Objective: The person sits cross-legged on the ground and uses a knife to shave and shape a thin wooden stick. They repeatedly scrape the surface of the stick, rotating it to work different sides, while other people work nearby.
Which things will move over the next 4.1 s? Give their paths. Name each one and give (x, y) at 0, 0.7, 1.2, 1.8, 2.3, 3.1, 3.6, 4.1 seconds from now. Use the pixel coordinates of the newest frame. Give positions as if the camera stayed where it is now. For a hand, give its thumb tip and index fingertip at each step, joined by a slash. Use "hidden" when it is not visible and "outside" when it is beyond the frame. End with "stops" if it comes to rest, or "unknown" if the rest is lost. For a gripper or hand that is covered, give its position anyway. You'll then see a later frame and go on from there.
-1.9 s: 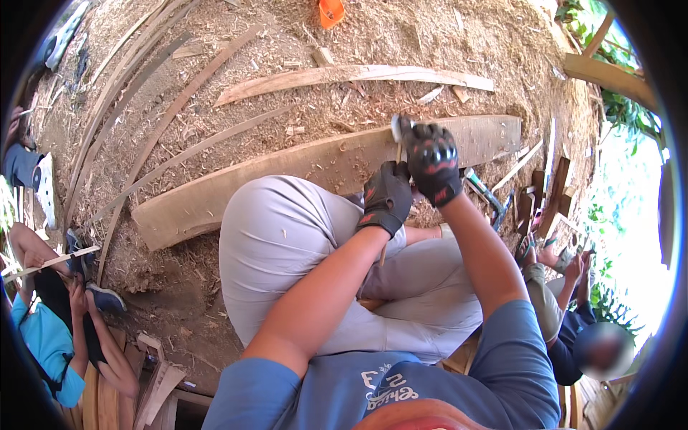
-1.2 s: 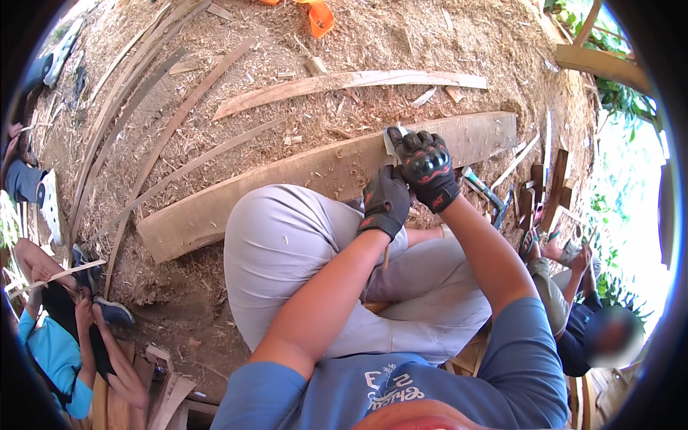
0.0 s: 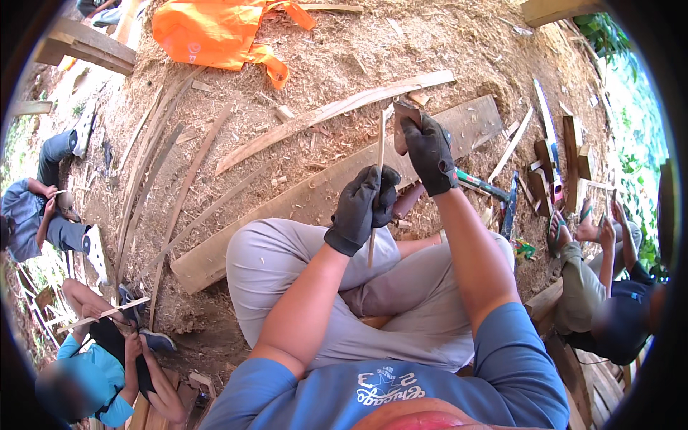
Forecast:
thin wooden stick: (378, 185) (381, 188) (368, 205) (379, 215) (381, 214) (373, 217) (368, 217) (367, 214)
small knife: (407, 114) (406, 115) (400, 124) (371, 146) (374, 141) (367, 153) (365, 150) (366, 143)
left hand: (374, 169)/(394, 177) (378, 171)/(399, 178) (373, 177)/(379, 181) (377, 182)/(387, 186) (381, 181)/(390, 188) (373, 180)/(382, 187) stops
right hand: (408, 119)/(399, 121) (408, 122)/(399, 123) (401, 132)/(394, 127) (383, 158)/(372, 138) (383, 152)/(374, 134) (374, 158)/(367, 143) (373, 161)/(367, 148) (376, 152)/(369, 140)

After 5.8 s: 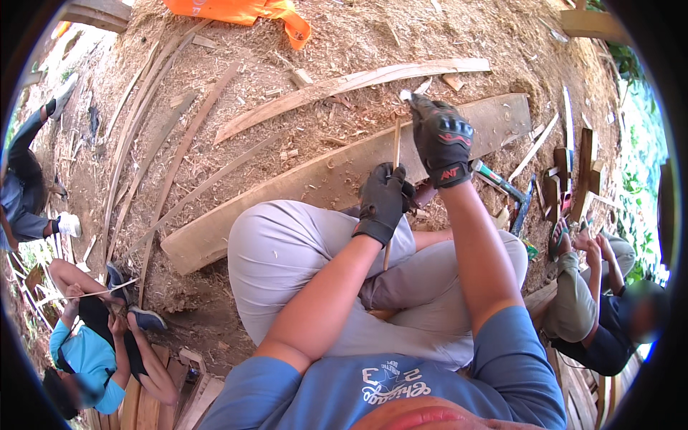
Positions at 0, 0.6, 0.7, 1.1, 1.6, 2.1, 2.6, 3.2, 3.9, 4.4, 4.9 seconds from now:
small knife: (413, 101) (394, 119) (387, 125) (397, 112) (390, 117) (392, 122) (387, 123) (388, 118) (383, 124) (385, 120) (389, 116)
right hand: (411, 113)/(410, 103) (402, 133)/(398, 125) (400, 134)/(397, 127) (411, 115)/(406, 109) (402, 126)/(398, 119) (399, 135)/(395, 126) (396, 135)/(396, 131) (395, 135)/(391, 121) (394, 132)/(394, 127) stops

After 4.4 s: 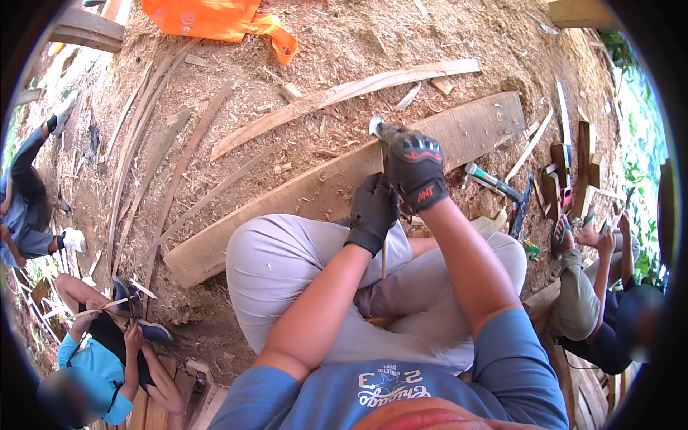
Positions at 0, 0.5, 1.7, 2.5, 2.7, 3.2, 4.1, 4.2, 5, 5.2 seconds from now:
small knife: (381, 129) (384, 124) (389, 120) (387, 126) (394, 118) (389, 123) (388, 132) (389, 125) (390, 130) (387, 149)
left hand: (387, 173)/(396, 181) (390, 176)/(395, 179) (393, 174)/(400, 181) (388, 174)/(398, 181) (388, 174)/(400, 181) (391, 175)/(400, 179) (391, 173)/(395, 172) (393, 172)/(395, 172) (392, 188)/(404, 187) (393, 184)/(403, 185)
right hand: (392, 145)/(391, 141) (392, 143)/(391, 137) (400, 132)/(399, 128) (394, 142)/(395, 140) (405, 131)/(403, 126) (397, 136)/(392, 125) (404, 146)/(402, 143) (405, 140)/(401, 135) (403, 146)/(393, 129) (403, 167)/(396, 151)

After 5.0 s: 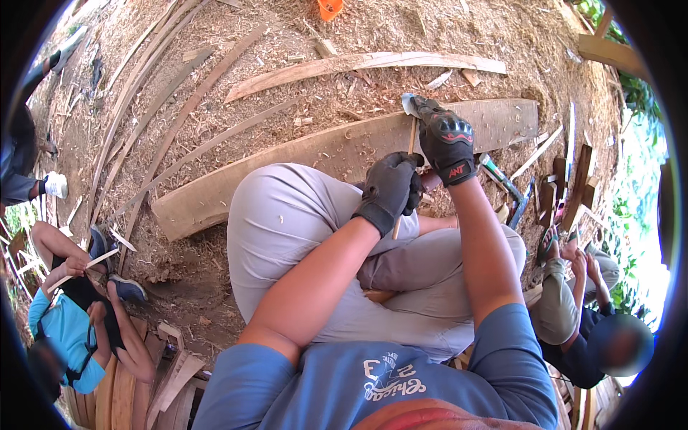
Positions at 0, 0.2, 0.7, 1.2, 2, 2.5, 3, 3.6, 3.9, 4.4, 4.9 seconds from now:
thin wooden stick: (406, 172) (406, 166) (410, 161) (408, 163) (405, 162) (408, 162) (408, 164) (415, 154) (409, 161) stops
small knife: (414, 105) (409, 122) (413, 119) (410, 128) (410, 131) (409, 123) (413, 109) (422, 133) (419, 118) (415, 119) (415, 129)
right hand: (424, 122)/(417, 104) (422, 142)/(417, 126) (425, 137)/(422, 122) (421, 146)/(417, 132) (418, 151)/(416, 136) (422, 142)/(418, 124) (423, 129)/(418, 111) (430, 149)/(428, 132) (423, 145)/(420, 124) (423, 140)/(422, 133) (424, 148)/(418, 125)

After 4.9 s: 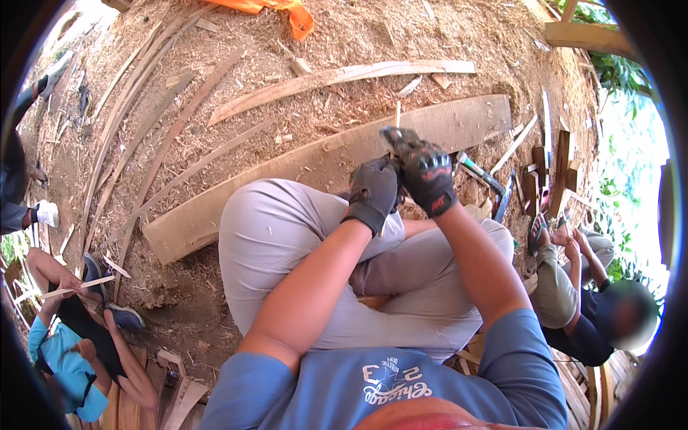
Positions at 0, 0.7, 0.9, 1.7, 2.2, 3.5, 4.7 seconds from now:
small knife: (392, 137) (397, 118) (397, 133) (405, 112) (400, 110) (392, 124) (390, 132)
right hand: (403, 154)/(395, 132) (403, 138)/(403, 128) (403, 149)/(404, 140) (408, 128)/(408, 120) (403, 124)/(405, 122) (398, 141)/(398, 132) (397, 149)/(397, 142)

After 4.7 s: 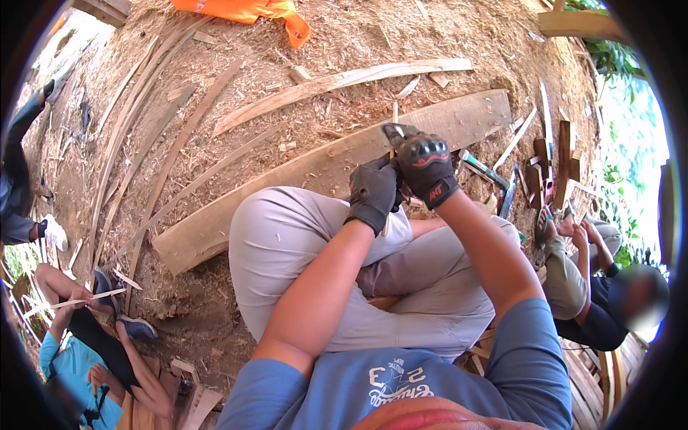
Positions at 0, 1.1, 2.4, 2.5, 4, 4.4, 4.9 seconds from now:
thin wooden stick: (390, 169) (389, 173) (397, 132) (413, 135) (380, 195) (374, 201) (375, 198)
small knife: (393, 133) (394, 118) (619, 105) (630, 187) (513, 206) (405, 140) (401, 139)
left hand: (397, 160)/(402, 163) (396, 160)/(404, 170) (404, 150)/(409, 148) (411, 162)/(417, 151) (388, 182)/(396, 187) (381, 182)/(391, 192) (381, 182)/(390, 190)
right hand: (401, 150)/(400, 143) (407, 141)/(402, 127) (616, 124)/(620, 93) (617, 200)/(633, 171) (513, 221)/(513, 209) (417, 157)/(401, 137) (408, 164)/(390, 142)

